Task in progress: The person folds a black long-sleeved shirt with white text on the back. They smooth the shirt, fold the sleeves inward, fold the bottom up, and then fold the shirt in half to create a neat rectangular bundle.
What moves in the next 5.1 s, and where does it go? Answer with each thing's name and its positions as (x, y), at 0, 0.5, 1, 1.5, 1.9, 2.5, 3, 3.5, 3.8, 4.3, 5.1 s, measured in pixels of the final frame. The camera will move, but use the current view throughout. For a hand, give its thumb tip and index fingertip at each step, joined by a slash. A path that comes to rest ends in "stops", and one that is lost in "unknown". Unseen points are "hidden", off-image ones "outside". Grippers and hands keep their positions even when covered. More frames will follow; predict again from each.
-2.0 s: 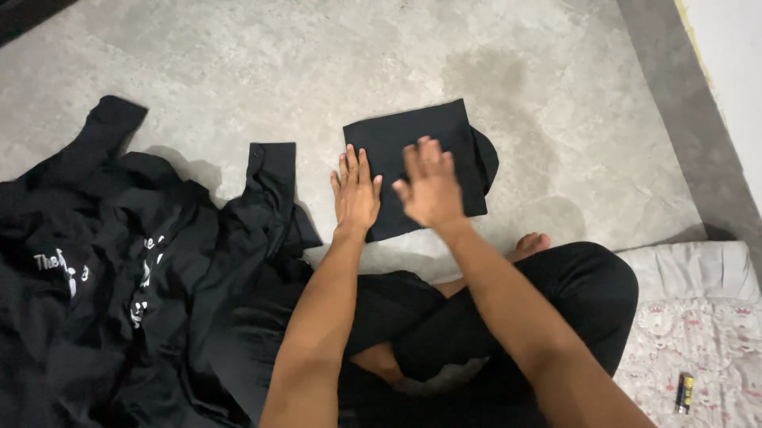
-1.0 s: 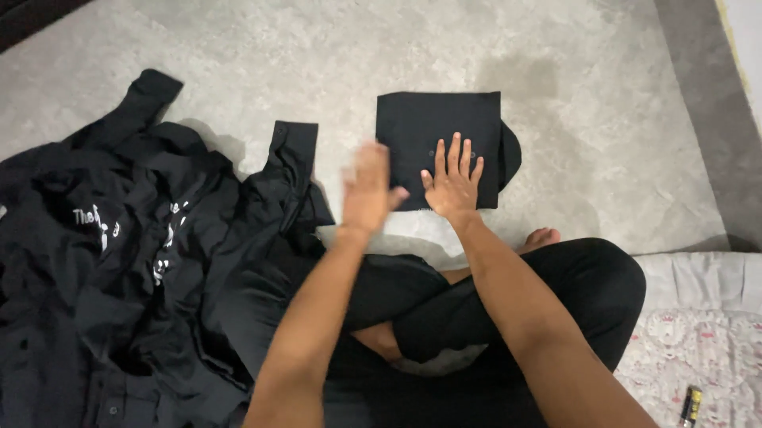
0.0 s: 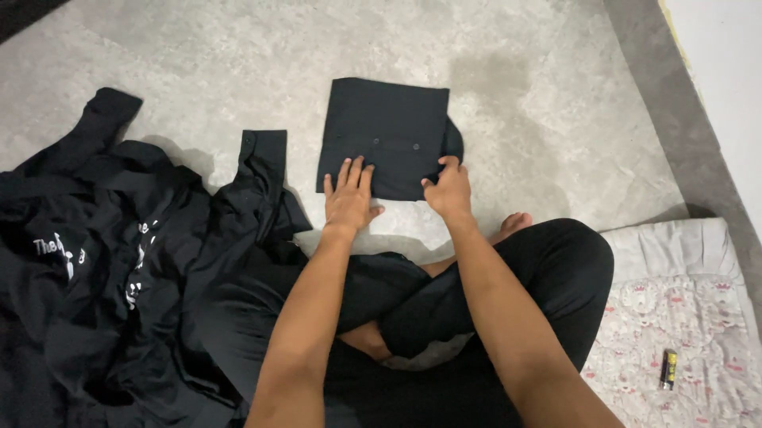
folded black collared shirt: (387, 138) (371, 136) (374, 135) (376, 136) (362, 127) (360, 123) (371, 129) (372, 154) (385, 181) (377, 168) (372, 151)
left hand: (379, 211)/(370, 169) (384, 201)/(381, 164) (382, 201)/(382, 164) (398, 203)/(405, 169) (397, 201)/(395, 162) (383, 181)/(392, 159) (346, 146)/(348, 136) (337, 156)/(341, 154) (339, 156)/(336, 154) (326, 152)/(321, 151) (328, 143)/(322, 142)
right hand: (423, 182)/(441, 165) (415, 189)/(425, 183) (419, 193)/(426, 188) (421, 192)/(431, 186) (405, 182)/(414, 175) (409, 169)/(412, 163) (436, 159)/(452, 127) (415, 141)/(425, 133) (428, 145)/(433, 140) (435, 134)/(432, 126) (426, 122)/(432, 113)

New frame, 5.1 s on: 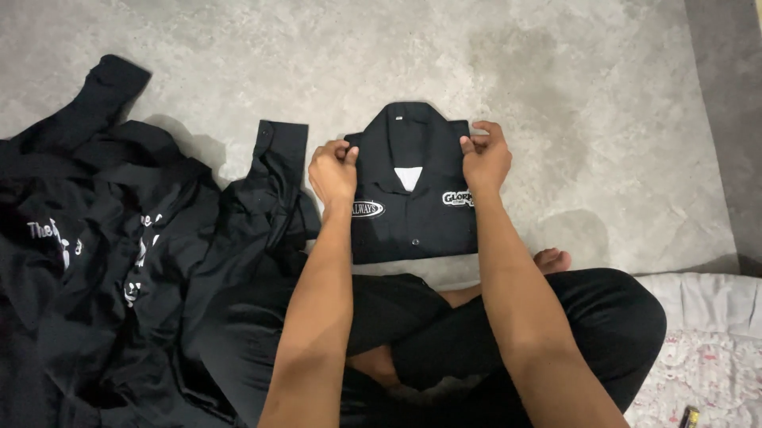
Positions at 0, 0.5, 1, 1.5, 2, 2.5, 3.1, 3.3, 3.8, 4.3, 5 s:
folded black collared shirt: (411, 188) (405, 181) (400, 185) (411, 196) (411, 196) (411, 196) (411, 196) (411, 196) (421, 186) (417, 201) (461, 193)
left hand: (353, 150)/(346, 148) (342, 146)/(341, 147) (341, 147)/(340, 149) (311, 153)/(314, 152) (387, 176)/(355, 144) (383, 192)/(339, 157) (369, 192)/(323, 163) (353, 178)/(343, 160) (366, 171)/(355, 172) (376, 186)/(368, 164) (392, 192)/(371, 147)
right hand: (465, 139)/(473, 130) (466, 141)/(463, 135) (446, 145)/(461, 121) (400, 178)/(420, 140) (413, 178)/(428, 142) (420, 184)/(436, 149) (436, 169)/(463, 137) (468, 152)/(487, 135) (465, 161)/(479, 165) (457, 172)/(458, 163) (488, 162)/(492, 141)

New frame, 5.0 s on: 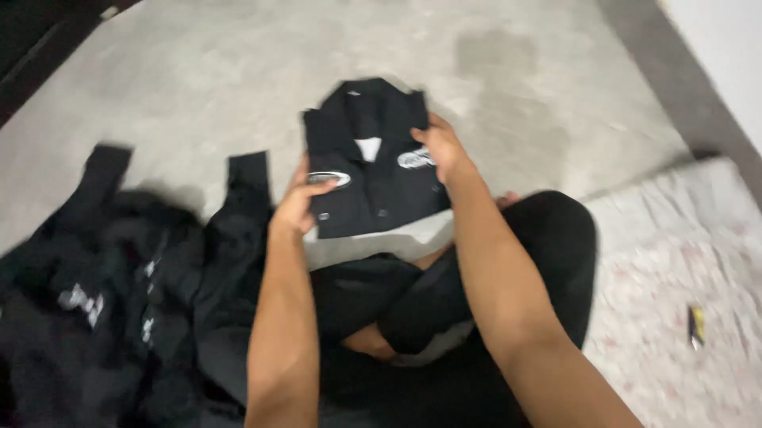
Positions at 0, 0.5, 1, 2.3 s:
folded black collared shirt: (371, 158) (686, 89) outside (707, 312)
left hand: (338, 183)/(316, 152) (567, 111)/(568, 22) (745, 310)/outside (619, 333)/(632, 322)
right hand: (405, 131)/(408, 114) (688, 93)/(718, 78) outside (683, 292)/(707, 269)

